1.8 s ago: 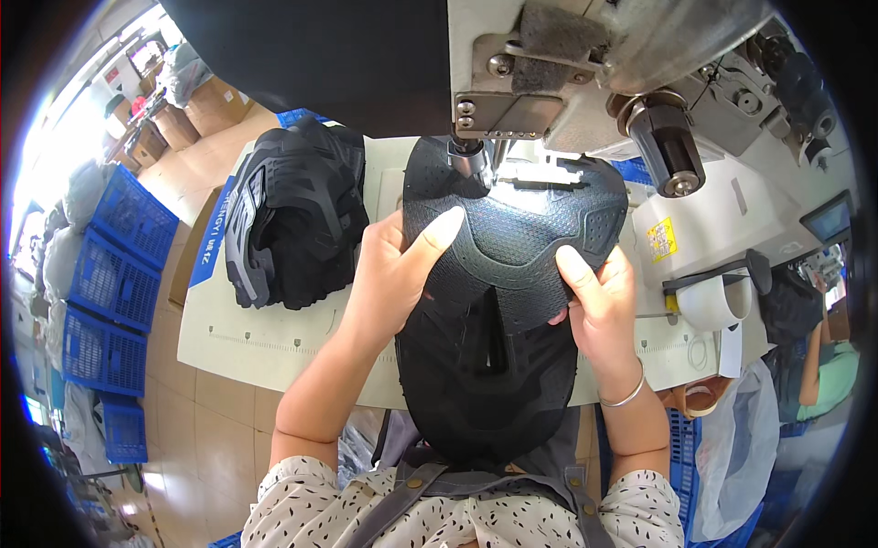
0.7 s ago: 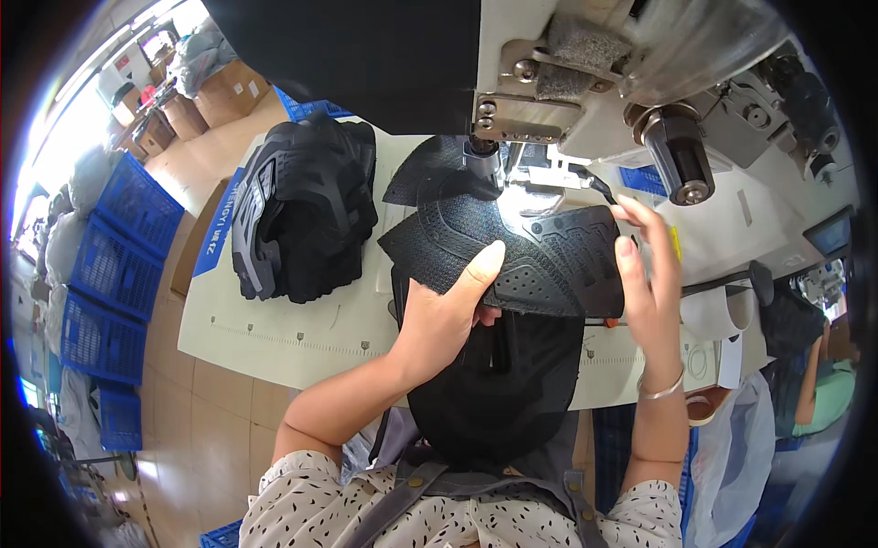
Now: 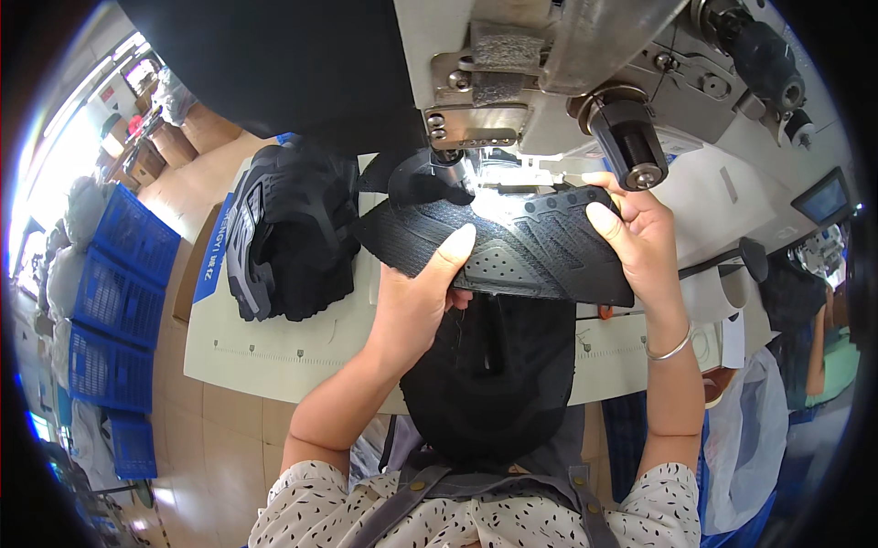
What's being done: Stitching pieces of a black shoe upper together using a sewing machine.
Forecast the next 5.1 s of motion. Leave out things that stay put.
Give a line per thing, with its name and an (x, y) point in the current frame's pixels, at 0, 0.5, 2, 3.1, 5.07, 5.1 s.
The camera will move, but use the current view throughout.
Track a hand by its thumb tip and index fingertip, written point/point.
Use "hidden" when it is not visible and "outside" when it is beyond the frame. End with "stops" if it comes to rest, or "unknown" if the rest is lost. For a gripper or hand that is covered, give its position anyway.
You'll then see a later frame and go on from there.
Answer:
black shoe upper: (497, 242) (491, 247) (449, 266) (483, 210) (295, 213) (295, 213)
left hand: (462, 233)/(467, 239) (450, 216)/(457, 234) (419, 307)/(425, 313) (414, 219)/(415, 240) (447, 330)/(411, 255) (447, 329)/(408, 254)
right hand: (593, 211)/(588, 182) (594, 227)/(590, 194) (569, 311)/(577, 269) (587, 239)/(580, 218) (555, 280)/(568, 264) (556, 283)/(568, 272)

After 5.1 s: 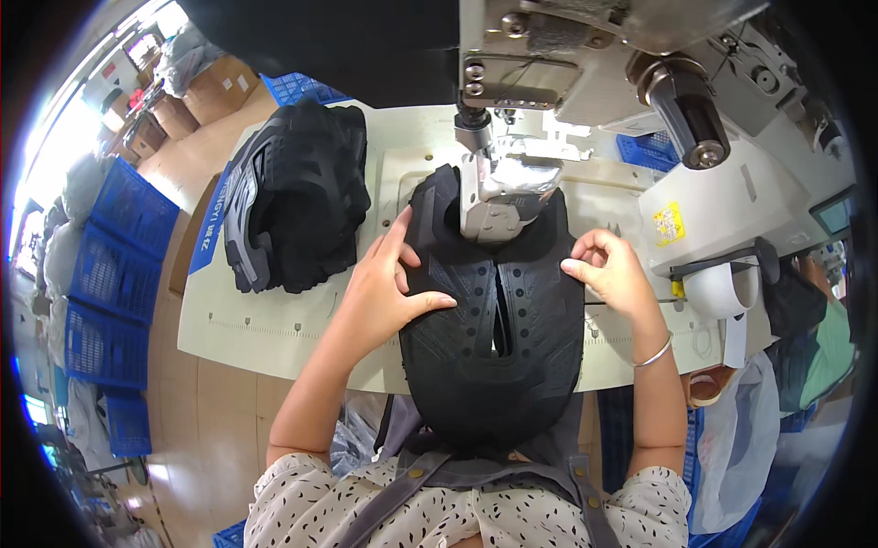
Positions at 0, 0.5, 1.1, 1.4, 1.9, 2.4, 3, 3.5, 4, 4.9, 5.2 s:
black shoe upper: (494, 329) (491, 329) (493, 326) (491, 320) (494, 314) (501, 320) (496, 282) (508, 278) (514, 263) (527, 205) (523, 209)
left hand: (453, 308)/(414, 227) (448, 300)/(404, 222) (448, 299)/(402, 233) (440, 288)/(416, 254) (451, 336)/(456, 305) (429, 245)/(441, 226) (440, 198)/(453, 184) (438, 198)/(451, 188) (468, 253)/(475, 281) (457, 157)/(469, 159) (456, 181)/(466, 174)
right hand: (566, 265)/(579, 254) (569, 265)/(580, 250) (586, 256)/(592, 245) (587, 255)/(594, 246) (599, 244)/(611, 253) (609, 270)/(593, 243) (592, 283)/(593, 242) (595, 272)/(596, 235) (598, 262)/(598, 232) (573, 213)/(564, 214) (560, 228)/(551, 230)

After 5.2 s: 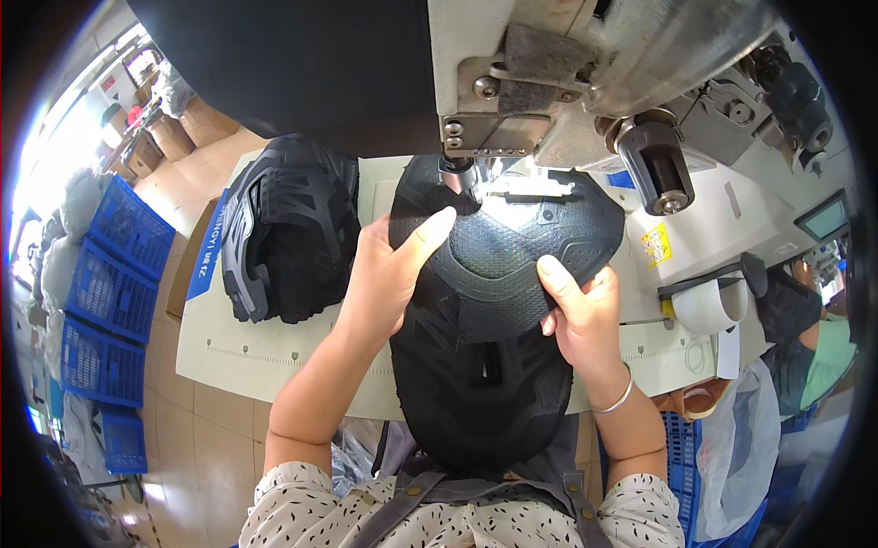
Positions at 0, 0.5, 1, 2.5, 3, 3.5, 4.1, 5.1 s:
black shoe upper: (508, 247) (494, 251) (484, 259) (501, 264) (485, 261) (478, 268) (485, 241) (257, 177)
left hand: (445, 217)/(456, 209) (457, 290)/(468, 286) (472, 300)/(487, 253) (465, 233)/(476, 254) (487, 285)/(500, 288) (427, 308)/(440, 300) (412, 255)/(419, 258) (266, 189)/(262, 179)
right hand: (546, 259)/(538, 260) (508, 294)/(504, 302) (618, 322)/(603, 308) (595, 252)/(591, 222) (557, 323)/(561, 273) (580, 323)/(585, 278) (605, 266)/(599, 252) (560, 155)/(549, 148)

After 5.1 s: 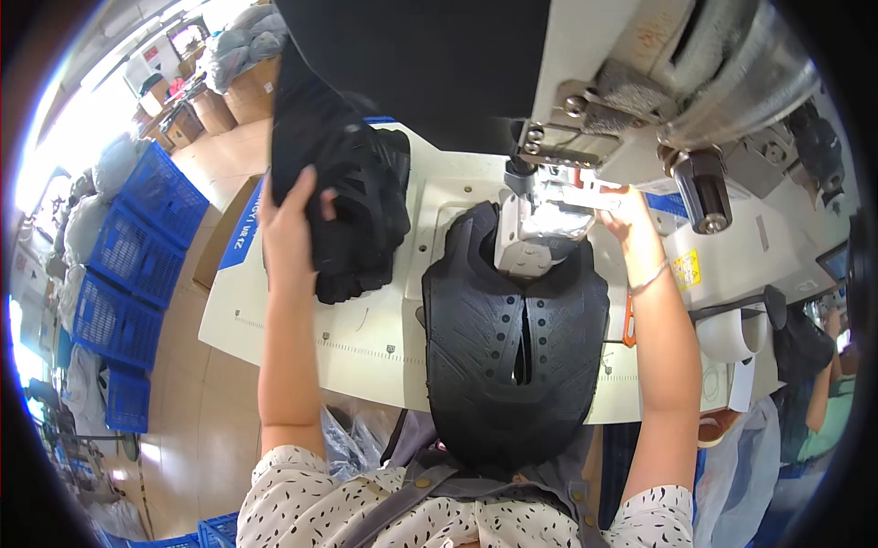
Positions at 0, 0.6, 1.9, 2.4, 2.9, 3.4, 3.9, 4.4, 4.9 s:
black shoe upper: (322, 151) (352, 196) stops
black shoe upper: (514, 345) (514, 345) (531, 344) (550, 318) (550, 306) (562, 256) (567, 245) (553, 254) (542, 262)
left hand: (325, 165)/(320, 155) (281, 231)/(255, 215) (492, 323)/(522, 287) (515, 290)/(544, 256) (511, 309)/(524, 313) (516, 230)/(528, 241) (508, 203)/(519, 201) (511, 286)/(519, 291) (534, 267)/(538, 280)
right hand: (611, 171)/(602, 162) (602, 302)/(610, 280) (639, 317)/(630, 288) (632, 309)/(640, 261) (627, 321)/(627, 291) (625, 257)/(621, 236) (610, 261)/(605, 244) (576, 297)/(565, 292) (582, 381)/(574, 374)

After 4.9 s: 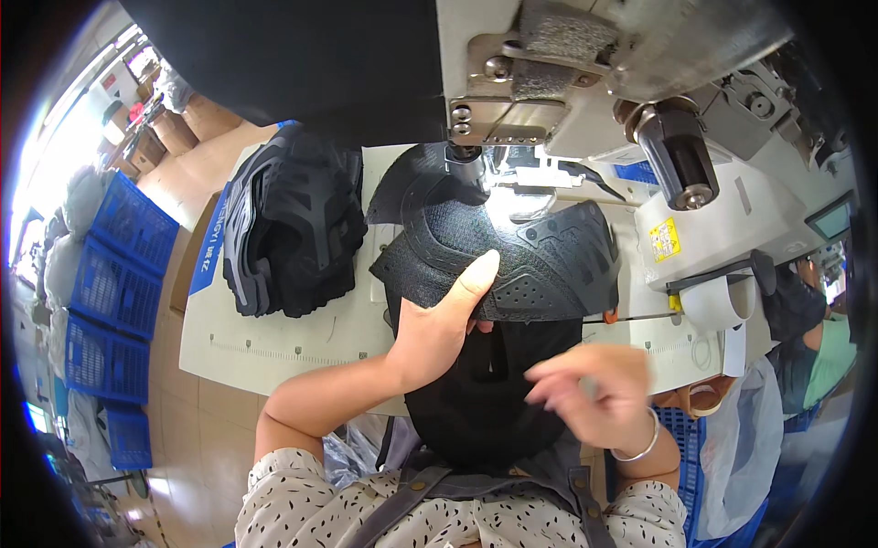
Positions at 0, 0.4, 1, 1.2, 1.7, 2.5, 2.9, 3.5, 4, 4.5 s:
black shoe upper: (497, 253) (514, 256) (523, 251) (521, 250) (518, 249) (493, 256) (494, 249) (503, 196) (292, 154) (291, 208)
left hand: (489, 260)/(496, 272) (476, 244)/(480, 248) (477, 233)/(478, 235) (474, 229)/(475, 229) (462, 211)/(466, 215) (432, 305)/(449, 300) (421, 261)/(428, 268) (413, 193)/(393, 192) (284, 132)/(280, 109) (232, 207)/(219, 209)
right hand: (555, 374)/(547, 368) (608, 229)/(608, 188) (616, 222)/(610, 191) (617, 222)/(610, 191) (614, 241)/(614, 206) (608, 296)/(635, 250) (625, 279)/(627, 251) (615, 216)/(608, 196) (595, 156)/(578, 162) (565, 289)/(574, 256)

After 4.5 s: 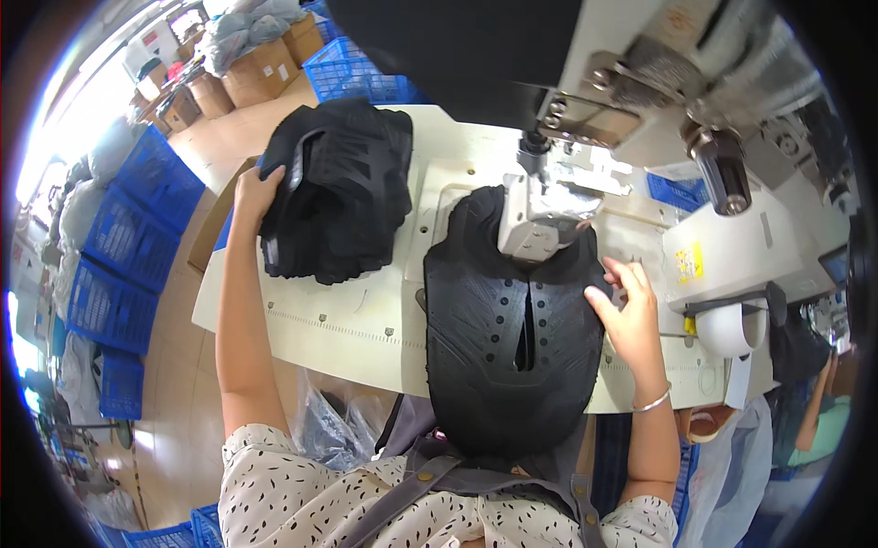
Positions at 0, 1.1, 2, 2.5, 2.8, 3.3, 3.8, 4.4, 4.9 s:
black shoe upper: (336, 181) (354, 172) stops
black shoe upper: (514, 333) (534, 330) (551, 297) (560, 286) (566, 268) (582, 233) (580, 227) (569, 232) (554, 237)
left hand: (278, 170)/(263, 172) (478, 282)/(453, 210) (490, 227)/(513, 221) (507, 240)/(517, 242) (520, 259)/(528, 262) (519, 187)/(528, 188) (514, 203)/(522, 199) (498, 246)/(506, 256) (530, 244)/(541, 255)
right hand: (593, 294)/(605, 264) (629, 266)/(631, 260) (631, 283)/(624, 254) (625, 308)/(625, 278) (622, 294)/(618, 274) (620, 236)/(615, 219) (604, 249)/(593, 241) (559, 282)/(550, 277) (616, 334)/(607, 323)

